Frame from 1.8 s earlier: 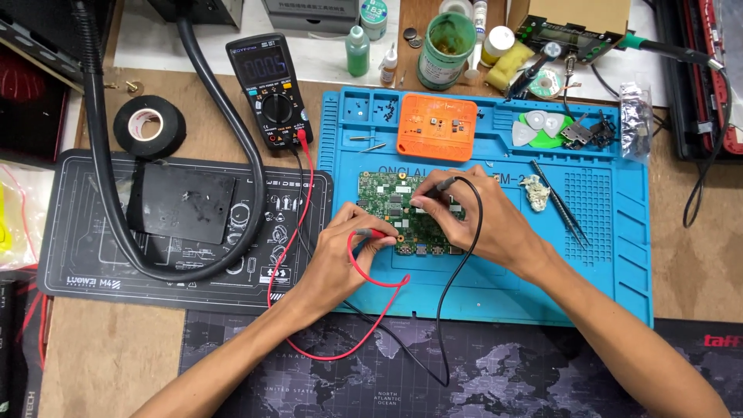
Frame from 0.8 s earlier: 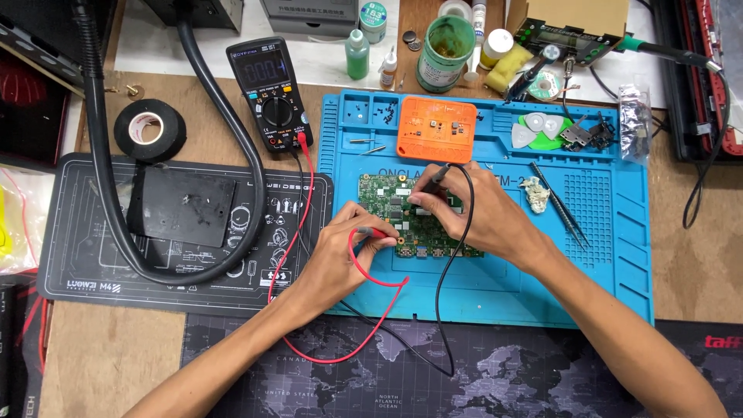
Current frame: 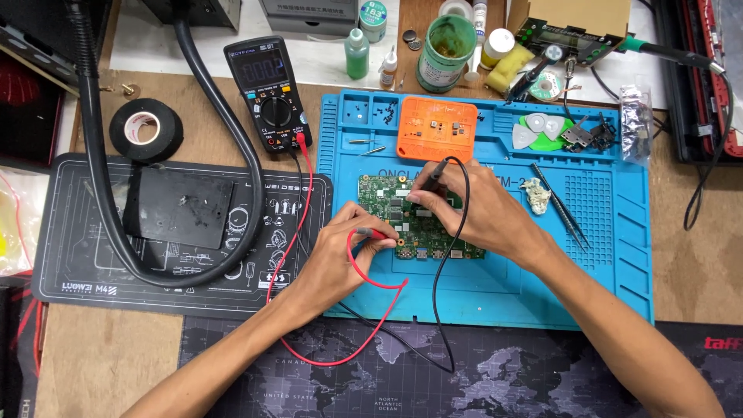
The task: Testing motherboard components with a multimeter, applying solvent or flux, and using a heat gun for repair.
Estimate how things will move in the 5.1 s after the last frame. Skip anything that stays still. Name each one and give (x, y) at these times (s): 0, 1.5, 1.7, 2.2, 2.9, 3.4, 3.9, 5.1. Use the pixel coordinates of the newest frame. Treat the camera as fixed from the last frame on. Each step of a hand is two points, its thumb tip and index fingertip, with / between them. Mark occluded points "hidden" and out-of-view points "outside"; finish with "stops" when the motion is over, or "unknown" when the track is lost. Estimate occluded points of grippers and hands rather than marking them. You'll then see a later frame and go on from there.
black multimeter probe: (433, 176) (438, 162) (439, 162) (442, 171) (438, 183) stops
right hand: (413, 194)/(412, 193) (419, 167)/(414, 173) (418, 166)/(413, 172) (416, 178)/(415, 180) (417, 197)/(417, 199) stops

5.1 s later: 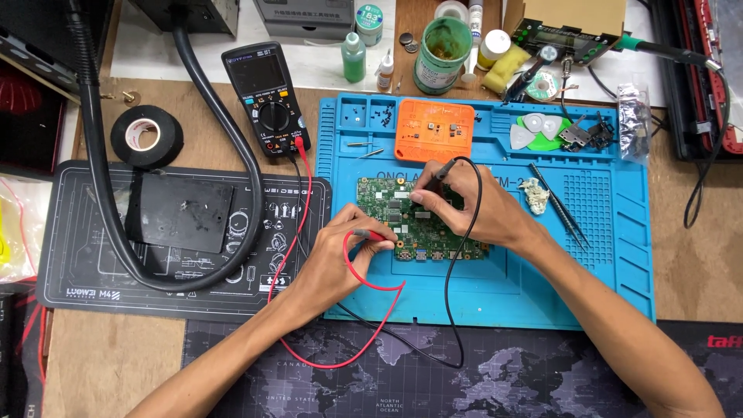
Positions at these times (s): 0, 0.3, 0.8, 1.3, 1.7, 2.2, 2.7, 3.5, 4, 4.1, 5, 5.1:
red multimeter probe: (368, 235) (368, 235) (368, 234) (368, 234) (368, 235) (367, 234) (368, 233) (367, 233) (375, 228) (394, 227) (447, 241) (448, 239)
black multimeter probe: (437, 179) (437, 180) (433, 185) (433, 185) (441, 172) (437, 170) (438, 173) (435, 174) (538, 189) (545, 220) (521, 265) (525, 262)
left hand: (392, 238)/(396, 243) (390, 236)/(396, 242) (390, 236)/(396, 242) (391, 236)/(397, 242) (391, 237)/(395, 243) (390, 239)/(393, 242) (391, 238)/(393, 243) (391, 237)/(393, 242) (401, 238)/(406, 236) (419, 237)/(426, 236) (467, 249)/(473, 251) (468, 248)/(473, 250)
right hand: (414, 194)/(416, 196) (412, 196)/(414, 199) (413, 201)/(414, 201) (413, 205)/(413, 204) (414, 186)/(410, 185) (416, 177)/(407, 171) (419, 180)/(411, 175) (416, 183)/(409, 178) (515, 190)/(507, 180) (521, 218)/(515, 206) (496, 259)/(495, 255) (497, 258)/(496, 253)

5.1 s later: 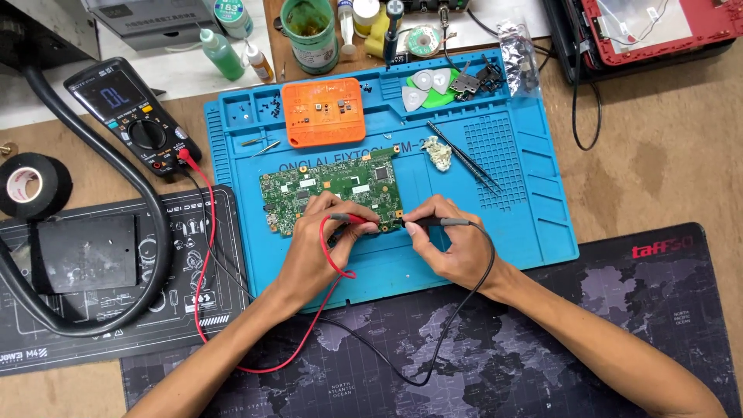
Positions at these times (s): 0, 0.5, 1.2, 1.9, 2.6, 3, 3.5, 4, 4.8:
red multimeter probe: (351, 217) (349, 217) (285, 189) (45, 118) (46, 122) stops
black multimeter probe: (437, 222) (436, 215) (405, 211) (192, 115) (198, 109) (195, 104) (191, 106) (193, 109) (194, 111)
left hand: (372, 221)/(377, 222) (371, 220)/(375, 221) (304, 186)/(328, 179) (52, 88)/(67, 70) (63, 92)/(80, 92) (65, 91)/(79, 93) (69, 92)/(81, 93) stops
right hand: (410, 224)/(407, 220) (406, 220)/(403, 216) (379, 202)/(376, 202) (139, 113)/(131, 87) (151, 116)/(140, 89) (152, 114)/(134, 83) (147, 116)/(129, 84) (148, 119)/(132, 85) (144, 123)/(133, 90)

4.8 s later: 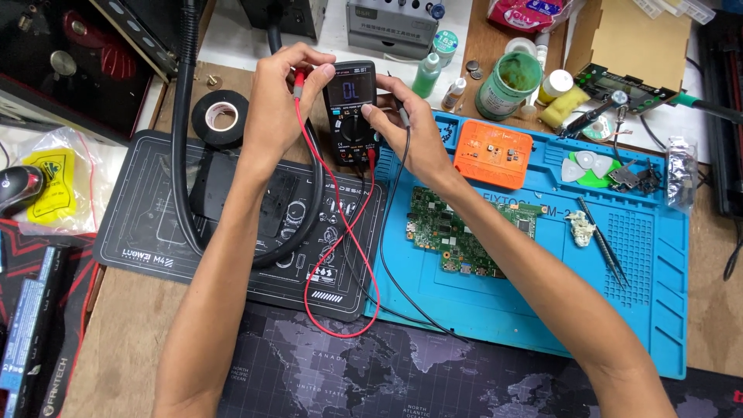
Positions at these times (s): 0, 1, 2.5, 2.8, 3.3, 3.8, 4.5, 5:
red multimeter probe: (298, 82) (494, 237) (496, 251) (499, 253) (505, 250) (506, 250) (505, 249) (497, 243)
black multimeter probe: (403, 113) (568, 276) (565, 276) (567, 269) (561, 261) stops
left hand: (331, 66)/(337, 68) (518, 257)/(522, 249) (517, 266)/(519, 263) (517, 266)/(521, 263) (516, 262)/(523, 261) (514, 262)/(523, 263) (515, 263)/(523, 264) (515, 258)/(518, 256)
right hand: (363, 107)/(363, 78) (545, 269)/(549, 267) (537, 266)/(542, 267) (538, 263)/(541, 263) (540, 258)/(536, 258) (539, 254)/(535, 255) stops

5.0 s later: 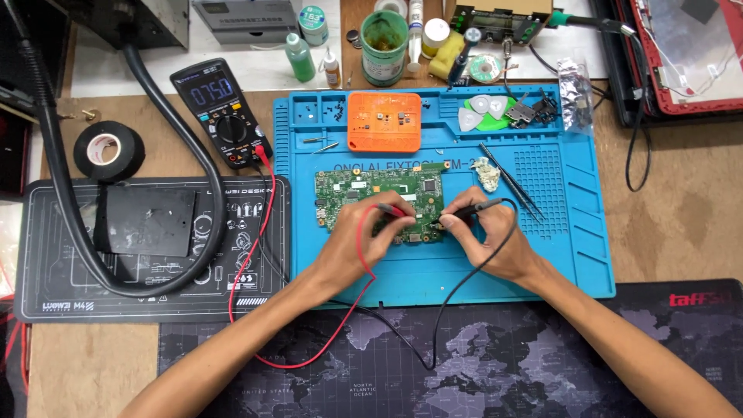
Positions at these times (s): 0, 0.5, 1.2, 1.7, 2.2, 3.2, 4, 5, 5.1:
red multimeter probe: (394, 210) (294, 199) (298, 205) (298, 205) (294, 203) (300, 205) (325, 204) (402, 222) (402, 222)
black multimeter probe: (469, 210) (408, 196) (376, 200) (373, 203) (371, 205) (371, 205) (431, 195) (472, 225) (473, 225)
left hand: (413, 221)/(416, 218) (316, 200)/(319, 196) (322, 206)/(324, 205) (320, 206)/(323, 207) (319, 206)/(320, 207) (323, 209)/(324, 208) (355, 209)/(354, 207) (421, 230)/(422, 226) (420, 229)/(423, 226)
right hand: (444, 213)/(447, 212) (385, 202)/(383, 197) (356, 204)/(356, 201) (351, 206)/(352, 203) (349, 210)/(350, 207) (349, 210)/(350, 209) (408, 198)/(406, 192) (454, 225)/(455, 229) (453, 225)/(455, 229)

